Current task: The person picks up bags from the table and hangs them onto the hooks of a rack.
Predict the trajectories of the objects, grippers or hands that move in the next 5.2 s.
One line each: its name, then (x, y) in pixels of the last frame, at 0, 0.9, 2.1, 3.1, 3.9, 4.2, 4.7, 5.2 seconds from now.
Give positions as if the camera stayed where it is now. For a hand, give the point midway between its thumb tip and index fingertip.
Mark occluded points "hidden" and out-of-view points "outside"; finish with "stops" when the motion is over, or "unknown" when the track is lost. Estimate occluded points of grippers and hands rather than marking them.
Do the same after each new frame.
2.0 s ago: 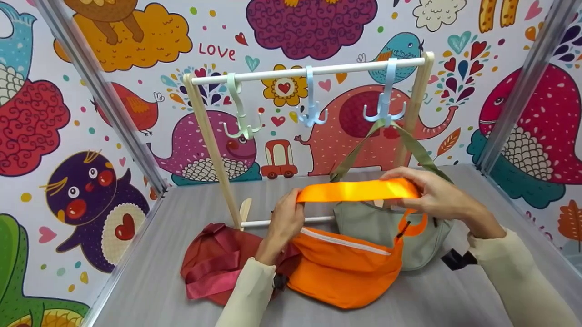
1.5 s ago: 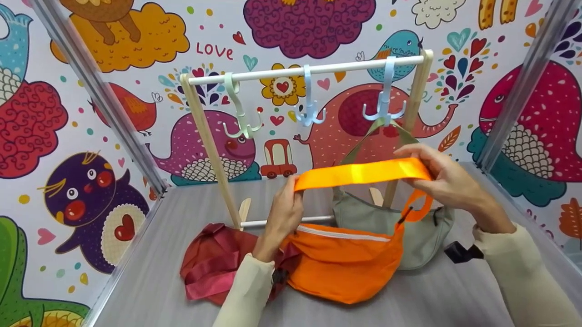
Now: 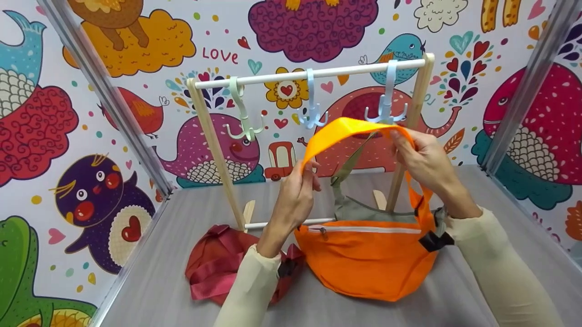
orange shoulder bag: (366, 260) (357, 257) (357, 259) (354, 261) stops
left hand: (316, 171) (303, 161) (315, 162) (314, 166) (313, 170) stops
right hand: (389, 146) (366, 148) (368, 141) (357, 146) (348, 155) (344, 160) stops

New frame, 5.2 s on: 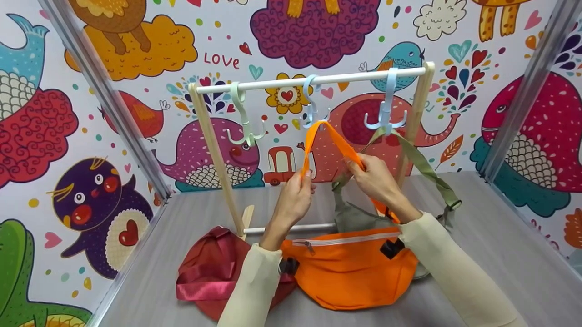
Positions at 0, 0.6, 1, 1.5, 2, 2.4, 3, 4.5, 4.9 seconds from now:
left hand: (312, 179) (309, 179) (309, 184) (303, 189) (295, 197) (279, 208) (263, 226) (239, 283) (239, 283)
right hand: (344, 169) (347, 168) (351, 170) (356, 171) (360, 172) (351, 182) (332, 205) (275, 274) (271, 283)

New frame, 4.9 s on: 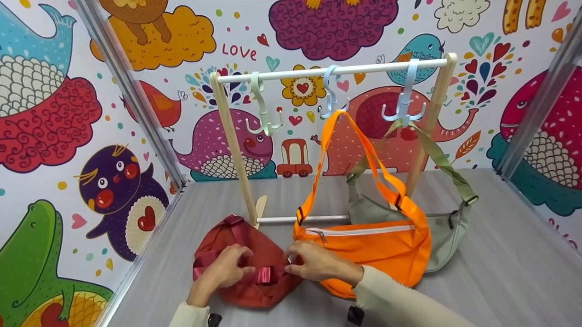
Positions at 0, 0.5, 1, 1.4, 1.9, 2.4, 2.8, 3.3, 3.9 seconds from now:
dark red shoulder bag: (246, 262) (246, 262) (246, 262) (246, 264) (247, 265) (248, 265) (249, 265) (249, 265) (263, 276)
left hand: (253, 269) (257, 264) (251, 271) (246, 287) (254, 276) (272, 272) (277, 275) (273, 270) (262, 254)
right hand: (284, 270) (289, 278) (288, 283) (288, 287) (289, 277) (279, 278) (274, 279) (277, 278) (294, 254)

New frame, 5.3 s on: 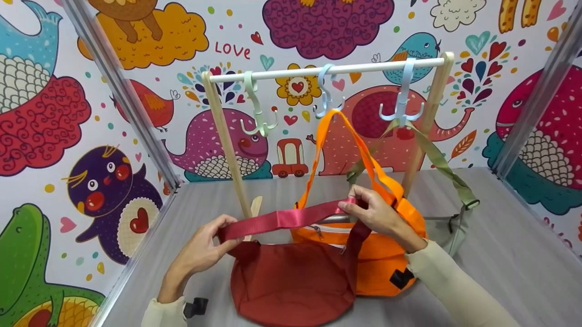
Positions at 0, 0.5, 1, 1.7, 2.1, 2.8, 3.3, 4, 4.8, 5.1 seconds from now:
left hand: (242, 238) (248, 218) (263, 206) (268, 203) (259, 206) (246, 209) (247, 202) (252, 192) (256, 178) (256, 173)
right hand: (345, 212) (331, 238) (309, 248) (303, 232) (321, 206) (331, 175) (323, 185) (303, 176) (295, 158) (293, 155)

